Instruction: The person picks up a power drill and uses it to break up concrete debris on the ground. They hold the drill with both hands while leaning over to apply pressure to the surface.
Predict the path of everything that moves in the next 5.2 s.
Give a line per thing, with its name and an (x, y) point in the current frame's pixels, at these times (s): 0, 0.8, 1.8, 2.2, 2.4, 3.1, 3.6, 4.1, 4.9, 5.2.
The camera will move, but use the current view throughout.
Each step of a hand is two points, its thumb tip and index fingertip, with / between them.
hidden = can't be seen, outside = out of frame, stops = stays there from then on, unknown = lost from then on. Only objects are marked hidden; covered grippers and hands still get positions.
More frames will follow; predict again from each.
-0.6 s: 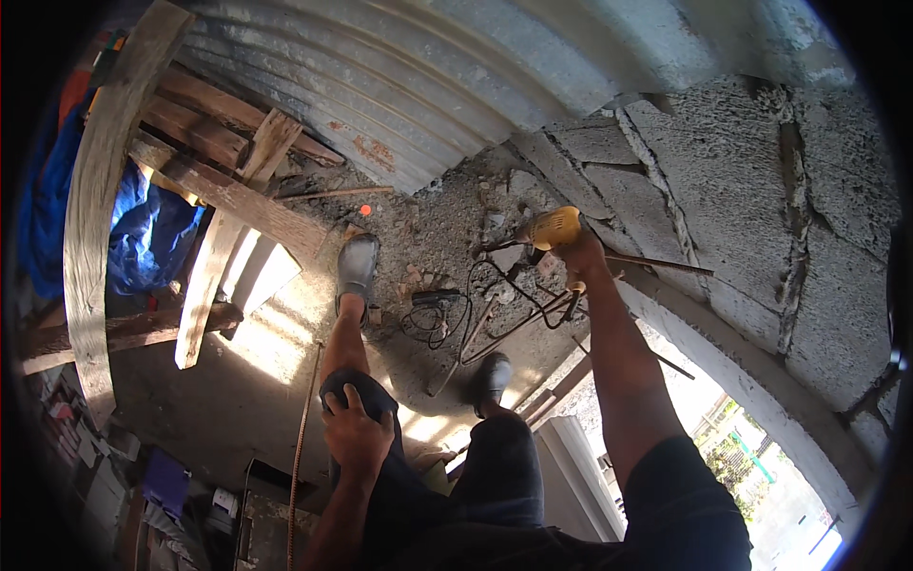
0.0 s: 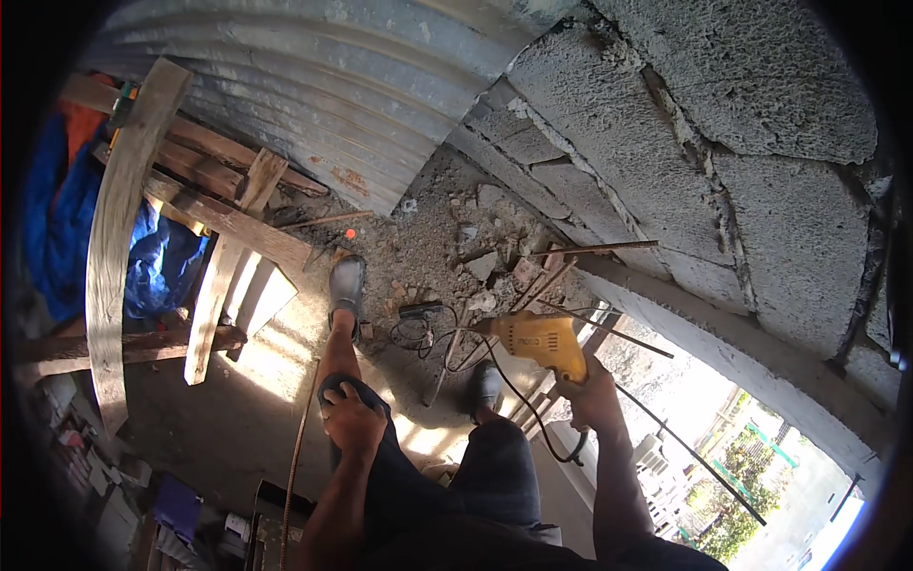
yellow corded power drill: (546, 343) (640, 328) (588, 268) (600, 276) stops
long steel rebar rod: (297, 454) (297, 454) (297, 454) (297, 454) (297, 454) (233, 545) (248, 515) (240, 503) outside outside
left hand: (374, 408)/(340, 384) (382, 409)/(350, 387) (380, 420)/(344, 398) (388, 404)/(344, 384) (377, 460)/(340, 443) outside outside (479, 519)/(482, 517) (394, 553)/(400, 546) (418, 551)/(428, 544)
right hand: (562, 382)/(570, 362) (649, 363)/(655, 352) (597, 280)/(612, 278) (637, 328)/(650, 308) (680, 374)/(685, 353) (634, 424)/(641, 395) (566, 480)/(561, 445) (566, 483)/(555, 451) outside (283, 547)/(270, 533)

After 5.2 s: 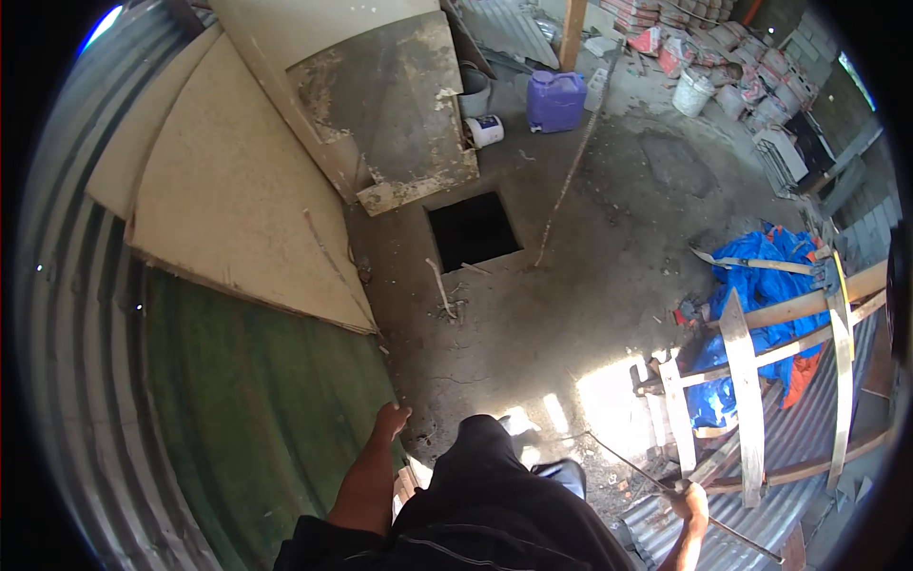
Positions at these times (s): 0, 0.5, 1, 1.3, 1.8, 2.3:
long steel rebar rod: (673, 492) (661, 479) (684, 432) (773, 357) stops
left hand: (413, 410)/(402, 413) (445, 413)/(433, 419) (549, 173)/(530, 172) (548, 215)/(542, 212) (576, 224)/(572, 206) (678, 231)/(673, 221)
right hand: (666, 493)/(672, 487) (656, 500)/(659, 508) (673, 461)/(678, 467) (679, 398)/(683, 405) (595, 430)/(591, 443) (610, 424)/(609, 429)

